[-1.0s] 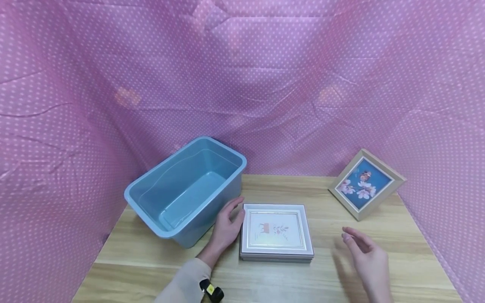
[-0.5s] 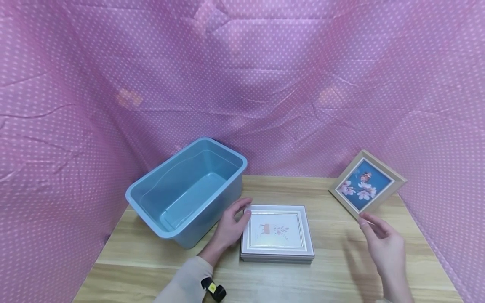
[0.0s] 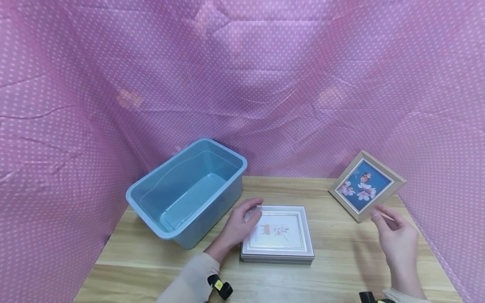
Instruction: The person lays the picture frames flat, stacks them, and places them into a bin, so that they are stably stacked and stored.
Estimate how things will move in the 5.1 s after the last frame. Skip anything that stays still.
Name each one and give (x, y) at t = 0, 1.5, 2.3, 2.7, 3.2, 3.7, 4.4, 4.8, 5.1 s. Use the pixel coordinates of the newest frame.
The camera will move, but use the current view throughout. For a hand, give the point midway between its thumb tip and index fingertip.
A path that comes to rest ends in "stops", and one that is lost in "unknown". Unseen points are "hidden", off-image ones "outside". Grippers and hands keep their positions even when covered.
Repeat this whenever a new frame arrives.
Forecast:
wooden picture frame with blue floral print: (364, 186) (364, 186) (365, 187) (367, 187) (365, 186) (361, 183) (349, 185) (341, 186) (334, 186)
left hand: (258, 205) (276, 206) (279, 203) (281, 202) (282, 200) (283, 199) (286, 197) stops
right hand: (371, 208) (385, 196) (384, 198) (388, 199) (388, 196) (387, 193) (374, 191) (366, 191) (360, 191)

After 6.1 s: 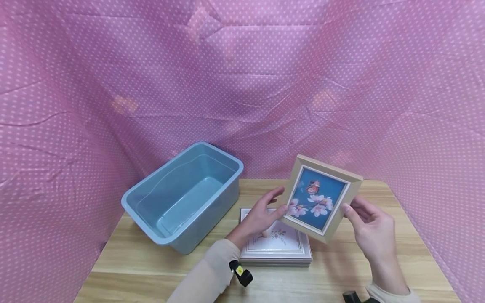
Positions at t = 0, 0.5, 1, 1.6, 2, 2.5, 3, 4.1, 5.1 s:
wooden picture frame with blue floral print: (317, 198) (313, 201) (313, 201) (314, 201) (314, 202) (312, 201) (307, 203) (299, 206) (291, 210)
left hand: (282, 196) (285, 197) (283, 201) (278, 210) (275, 218) (273, 218) (265, 214) (252, 208) (244, 205)
right hand: (340, 200) (338, 201) (337, 202) (338, 202) (338, 203) (337, 202) (341, 199) (339, 204) (333, 217)

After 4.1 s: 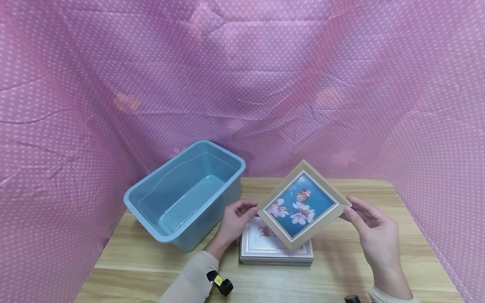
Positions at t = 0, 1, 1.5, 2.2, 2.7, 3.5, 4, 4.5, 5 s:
wooden picture frame with blue floral print: (301, 205) (293, 209) (290, 212) (286, 215) (283, 217) (278, 225) (277, 228) stops
left hand: (254, 207) (246, 203) (244, 199) (244, 199) (244, 199) (241, 203) (240, 206) (240, 207) (235, 208)
right hand: (342, 203) (336, 217) (332, 223) (325, 233) (322, 238) (313, 248) (310, 251) (310, 254) (317, 234)

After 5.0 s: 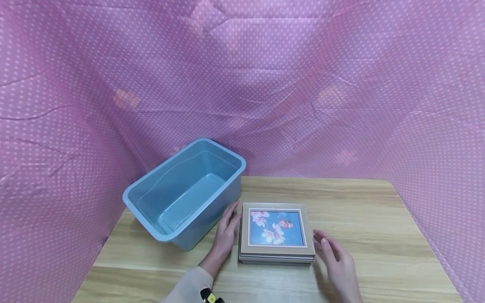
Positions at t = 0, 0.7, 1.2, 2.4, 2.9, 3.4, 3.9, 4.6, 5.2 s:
wooden picture frame with blue floral print: (277, 228) (277, 228) (276, 228) (277, 225) (278, 222) (280, 218) (275, 211) (268, 191) (248, 174)
stack of picture frames with white top frame: (276, 258) (276, 258) (275, 261) (280, 257) (279, 252) (284, 251) (279, 250) hidden (244, 213)
left hand: (235, 207) (236, 216) (238, 216) (239, 212) (236, 207) (236, 203) (234, 199) (224, 183) (203, 168)
right hand: (317, 234) (308, 215) (305, 217) (307, 214) (310, 207) (312, 202) (308, 196) (302, 175) (282, 157)

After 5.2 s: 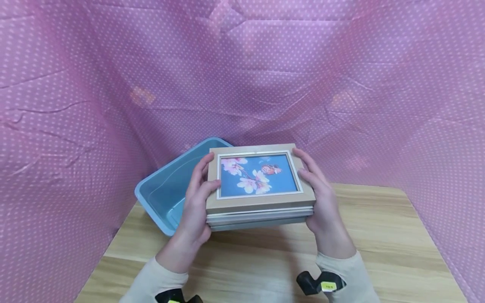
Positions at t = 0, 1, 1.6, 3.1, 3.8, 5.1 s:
wooden picture frame with blue floral print: (258, 175) (207, 163) (199, 164) (193, 162) (191, 164) (197, 173)
stack of picture frames with white top frame: (261, 217) (215, 199) (207, 198) (205, 191) (206, 191) (209, 192)
left hand: (214, 167) (163, 165) (157, 167) (153, 167) (158, 175) (175, 182)
right hand: (292, 160) (234, 141) (225, 141) (213, 140) (208, 143) (208, 157)

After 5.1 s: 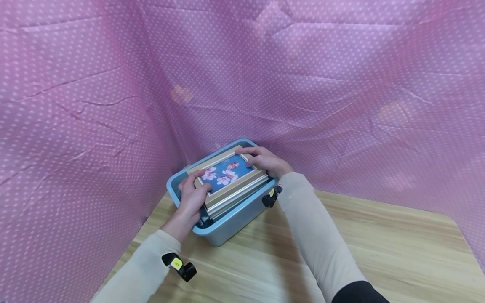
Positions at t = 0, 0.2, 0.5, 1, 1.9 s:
wooden picture frame with blue floral print: (225, 173) (225, 173) (225, 174) (232, 196) (232, 196)
stack of picture frames with white top frame: (237, 195) (237, 195) (237, 196) (206, 214) (206, 214)
right hand: (237, 159) (237, 160) (237, 161) (237, 160) (260, 153)

